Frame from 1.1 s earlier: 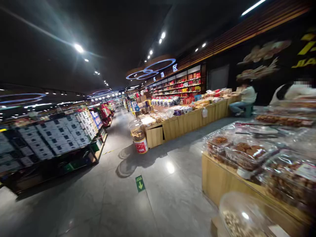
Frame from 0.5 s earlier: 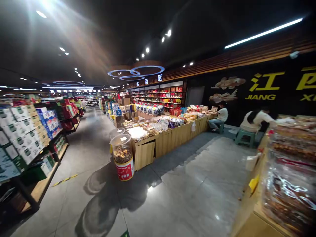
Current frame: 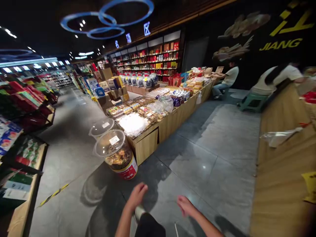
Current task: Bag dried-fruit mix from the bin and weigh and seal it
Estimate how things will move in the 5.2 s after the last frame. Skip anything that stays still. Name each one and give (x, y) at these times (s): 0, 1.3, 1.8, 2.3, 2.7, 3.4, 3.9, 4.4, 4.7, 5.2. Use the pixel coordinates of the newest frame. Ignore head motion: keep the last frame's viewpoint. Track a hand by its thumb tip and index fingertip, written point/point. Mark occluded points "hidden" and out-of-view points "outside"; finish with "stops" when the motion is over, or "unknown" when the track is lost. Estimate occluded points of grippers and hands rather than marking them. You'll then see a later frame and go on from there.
left hand: (149, 187)/(148, 192) (141, 121)/(141, 120) unknown
right hand: (171, 196)/(175, 200) (143, 116)/(143, 117) (141, 119)/(141, 119) (140, 122)/(140, 123) (139, 121)/(140, 123) (142, 120)/(142, 122) (142, 122)/(143, 123) (141, 112)/(141, 114) (145, 122)/(145, 124) (144, 116)/(144, 118)

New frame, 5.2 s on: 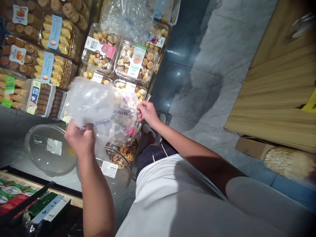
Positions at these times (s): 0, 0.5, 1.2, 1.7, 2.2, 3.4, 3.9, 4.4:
bunch of clear plastic bags: (98, 111) (93, 113) (62, 106) (83, 110) (103, 116) (112, 109) stops
left hand: (89, 121)/(89, 126) (87, 125)/(86, 130) (66, 132)/(63, 133) (75, 140)/(74, 139) (137, 133)/(129, 121) (163, 174)/(159, 157) unknown
right hand: (132, 106)/(134, 111) (137, 116)/(139, 120) (131, 126)/(139, 127) (133, 112)/(133, 110) (158, 126)/(159, 122) unknown

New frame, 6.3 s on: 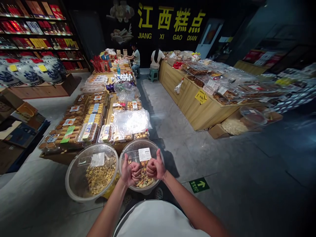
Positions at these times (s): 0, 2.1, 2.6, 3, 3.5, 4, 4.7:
single clear plastic bag: hidden (132, 172) (56, 178) (104, 193) (94, 195) (90, 185) (90, 184)
left hand: (128, 155)/(132, 171) (114, 183)/(112, 188) (90, 181)/(87, 178) (124, 185)/(123, 189) (114, 179)/(113, 177) (106, 176)/(104, 180) (108, 181)/(110, 176)

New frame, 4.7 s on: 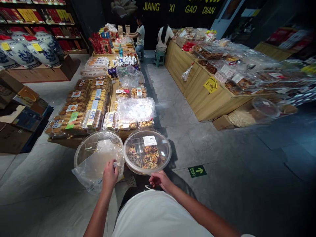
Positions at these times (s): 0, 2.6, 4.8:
single clear plastic bag: (98, 169) (96, 166) (98, 161)
clear round hinged bin lid: (147, 150) (144, 123) (144, 123)
metal scoop: (139, 147) (146, 155) (142, 154)
left hand: (115, 166)/(117, 162) (91, 155)/(90, 156) (112, 158)/(111, 158)
right hand: (151, 172)/(150, 180) (148, 162)/(149, 161) (147, 156)/(149, 158)

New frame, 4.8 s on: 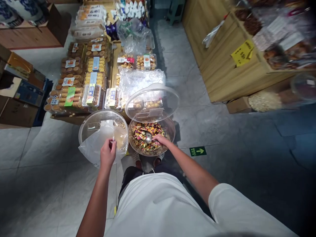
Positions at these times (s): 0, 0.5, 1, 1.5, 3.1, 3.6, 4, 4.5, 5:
single clear plastic bag: (100, 144) (117, 152) (109, 161) (106, 160) (113, 146) (113, 148) (113, 151) (106, 158) (108, 156)
metal scoop: (148, 138) (149, 138) (139, 144) (130, 150) (139, 140) (143, 141) (148, 141) (130, 149) (120, 152)
left hand: (116, 142)/(115, 142) (134, 143)/(134, 140) (132, 148)/(132, 144) (110, 151)/(112, 147) (106, 146)/(107, 143) (99, 145)/(100, 143) (105, 146)/(106, 144) (113, 147)/(115, 145) (107, 148)/(110, 146)
right hand: (153, 140)/(155, 142) (160, 142)/(163, 145) unknown

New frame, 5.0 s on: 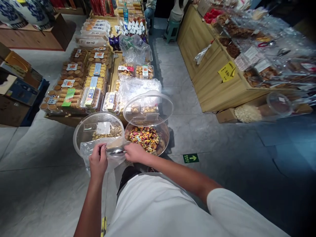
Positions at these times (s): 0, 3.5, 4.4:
single clear plastic bag: (105, 154) (107, 152) (96, 164)
metal scoop: (116, 151) (148, 143) (115, 151)
left hand: (104, 146)/(106, 145) (108, 146)/(109, 144) (111, 153)/(113, 146)
right hand: (128, 154)/(128, 154) (155, 145)/(159, 147) (119, 154)/(122, 156)

